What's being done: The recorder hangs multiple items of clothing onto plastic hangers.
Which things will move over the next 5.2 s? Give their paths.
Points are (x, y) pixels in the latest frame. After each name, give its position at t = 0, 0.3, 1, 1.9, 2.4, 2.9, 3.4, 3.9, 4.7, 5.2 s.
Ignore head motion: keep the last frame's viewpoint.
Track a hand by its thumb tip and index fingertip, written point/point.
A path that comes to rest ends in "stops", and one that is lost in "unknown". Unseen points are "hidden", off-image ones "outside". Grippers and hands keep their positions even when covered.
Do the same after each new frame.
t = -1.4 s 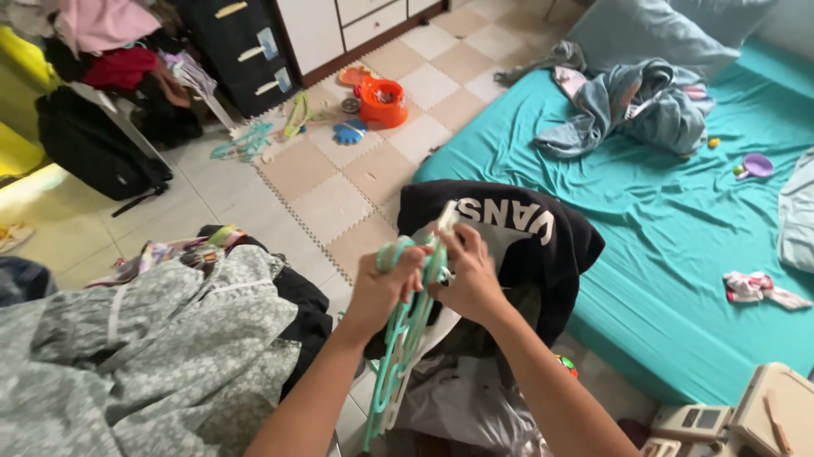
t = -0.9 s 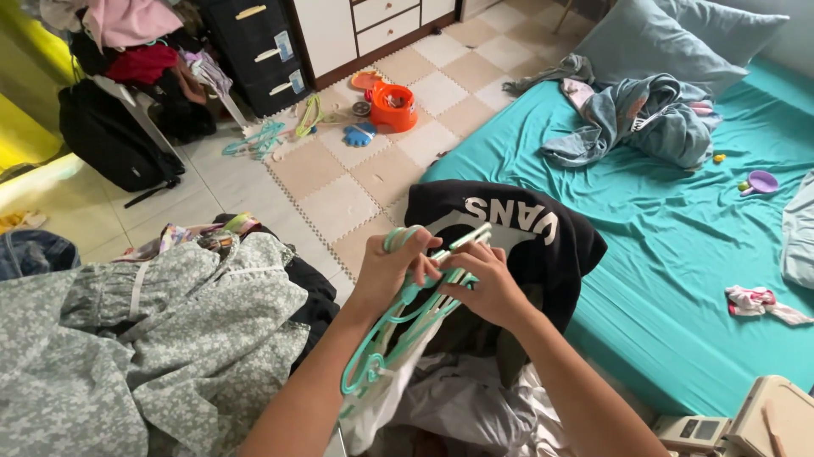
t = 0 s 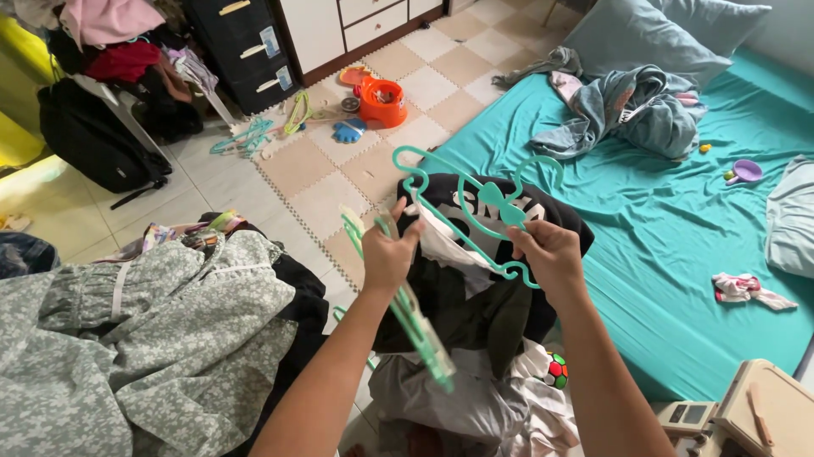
bunch of green and white plastic hangers: (401, 302) (401, 298) (433, 300) (389, 341) (428, 302) (386, 285) (402, 290) (394, 292) (373, 298) (381, 310)
teal plastic hanger with bow: (477, 213) (486, 215) (476, 249) (443, 184) (490, 231) (415, 265) (410, 270) (393, 264) (430, 271) (409, 272)
small white garment: (445, 246) (437, 272) (443, 283) (443, 325) (424, 284) stops
left hand: (421, 222)/(407, 205) (421, 215)/(418, 207) (404, 214)/(406, 219) (464, 279)/(456, 284) (459, 249)/(453, 233) (431, 266)/(423, 261) (405, 250)/(408, 251) (406, 243)/(409, 245) (417, 255)/(409, 243) (394, 257)/(398, 266)
right hand: (515, 229)/(510, 236) (525, 226)/(512, 240) (516, 253)/(511, 272) (469, 214)/(469, 228) (499, 251)/(495, 250) (439, 310)/(437, 293) (453, 321)/(454, 288) (398, 274)/(394, 262) (443, 270)/(431, 266) (442, 313)/(440, 279)

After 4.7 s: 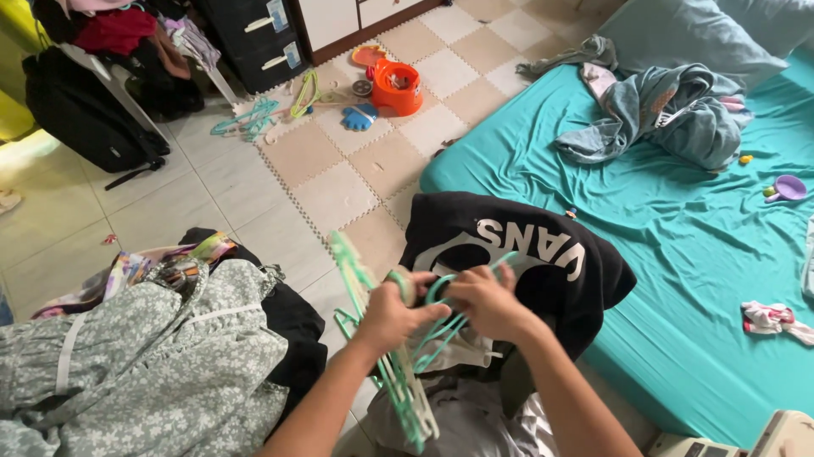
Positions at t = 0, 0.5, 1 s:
bunch of green and white plastic hangers: (385, 345) (394, 359) (368, 353)
teal plastic hanger with bow: (452, 311) (428, 315) (368, 333)
small white garment: (460, 352) (460, 352) (426, 329)
left hand: (439, 299)/(429, 280) (412, 298)/(415, 305) (378, 291)/(366, 266)
right hand: (465, 307)/(452, 301) (459, 347)/(458, 307) (467, 329)/(468, 324)

